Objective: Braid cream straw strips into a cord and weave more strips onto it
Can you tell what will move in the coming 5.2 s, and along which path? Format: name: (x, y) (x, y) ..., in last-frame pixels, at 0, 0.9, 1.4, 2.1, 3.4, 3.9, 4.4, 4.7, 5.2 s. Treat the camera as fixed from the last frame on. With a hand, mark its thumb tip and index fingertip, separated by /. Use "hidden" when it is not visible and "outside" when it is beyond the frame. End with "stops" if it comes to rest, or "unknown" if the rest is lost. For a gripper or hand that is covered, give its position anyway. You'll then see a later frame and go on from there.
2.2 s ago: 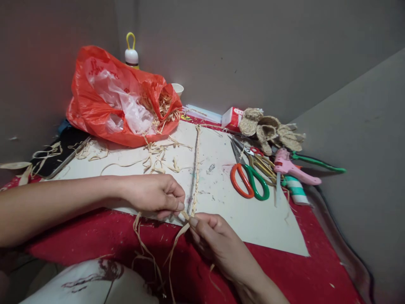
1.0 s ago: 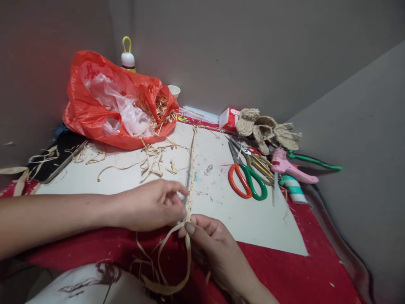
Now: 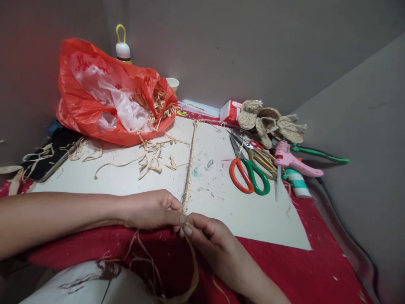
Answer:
braided cream straw cord: (189, 178) (182, 167) (176, 162) (184, 160) (182, 157) (187, 158) (191, 160) stops
loose cream straw strip: hidden (141, 264) hidden hidden (217, 226) (207, 226) (196, 228) (196, 232) (203, 232)
left hand: (191, 223)/(179, 235) (185, 202)/(177, 212) (180, 196)/(173, 206) (186, 196)/(173, 206) (188, 190)/(178, 205) (193, 196)/(179, 209) (192, 198)/(180, 212) (191, 204)/(179, 213) (178, 205)/(169, 214)
right hand: (185, 226)/(176, 236) (160, 288)/(165, 276) unknown

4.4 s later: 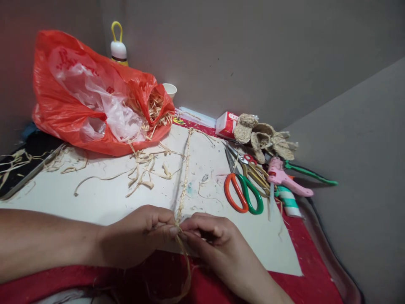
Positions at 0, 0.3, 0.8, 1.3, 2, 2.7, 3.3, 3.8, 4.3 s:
braided cream straw cord: (185, 180) (186, 180) (186, 181) (182, 192) (182, 198) (172, 192) (176, 198) (177, 203) (179, 196)
loose cream straw strip: (189, 272) (188, 274) (196, 275) hidden hidden hidden hidden hidden hidden
left hand: (185, 230)/(170, 244) (183, 235)/(169, 244) (169, 233)/(158, 244) (174, 248)/(165, 261) (174, 263)/(170, 277) (180, 252)/(167, 269) (177, 258)/(161, 274) (179, 269)/(165, 272) (171, 264)/(166, 271)
right hand: (181, 232)/(180, 245) (184, 235)/(187, 246) (176, 229)/(180, 245) (175, 246)/(171, 258) (173, 269)/(170, 271) (153, 276)/(173, 247) outside/(159, 269) unknown

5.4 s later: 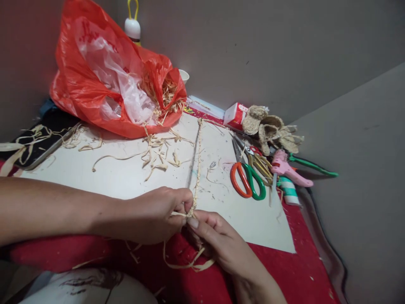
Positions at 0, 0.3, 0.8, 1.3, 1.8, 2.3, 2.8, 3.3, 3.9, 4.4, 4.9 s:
braided cream straw cord: (199, 170) (199, 170) (199, 170) (198, 171) (203, 171) (198, 171) (197, 173) (200, 172) (202, 173) (198, 174) (196, 178)
right hand: (189, 216)/(198, 239) (186, 213)/(196, 239) (186, 215)/(193, 239) (181, 216)/(191, 243) (185, 219)/(187, 236) (185, 221)/(188, 239) (185, 224)/(190, 243) (187, 224)/(189, 240) (192, 223)/(197, 247) (187, 235)/(197, 257) (186, 243)/(184, 258)

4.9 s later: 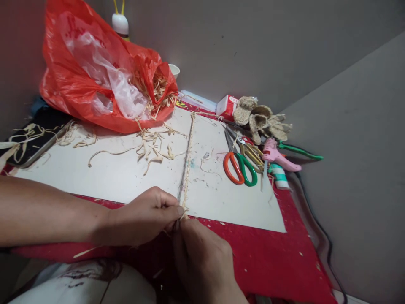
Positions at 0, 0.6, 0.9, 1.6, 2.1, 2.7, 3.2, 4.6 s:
left hand: (184, 211)/(173, 229) (187, 218)/(182, 232) (190, 219)/(181, 231) (180, 216)/(175, 229) (176, 222)/(169, 235) (168, 232)/(174, 233) (181, 218)/(180, 225) (184, 222)/(177, 235)
right hand: (181, 227)/(180, 242) (170, 275)/(163, 284) unknown

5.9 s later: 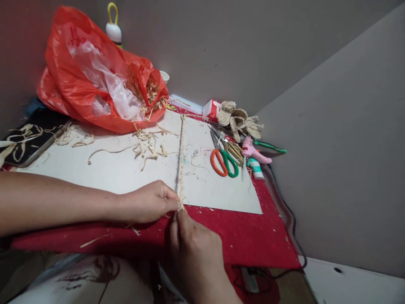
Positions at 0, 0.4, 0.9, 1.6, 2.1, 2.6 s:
left hand: (183, 207)/(178, 223) (183, 210)/(186, 226) (185, 209)/(181, 220) (181, 209)/(176, 219) (179, 208)/(174, 218) (177, 204)/(170, 212)
right hand: (179, 220)/(174, 222) (173, 241)/(167, 237) unknown

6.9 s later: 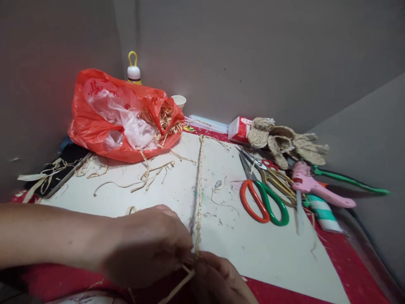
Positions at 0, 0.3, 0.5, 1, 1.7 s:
braided cream straw cord: hidden (201, 198) (201, 197) (206, 197) (203, 211)

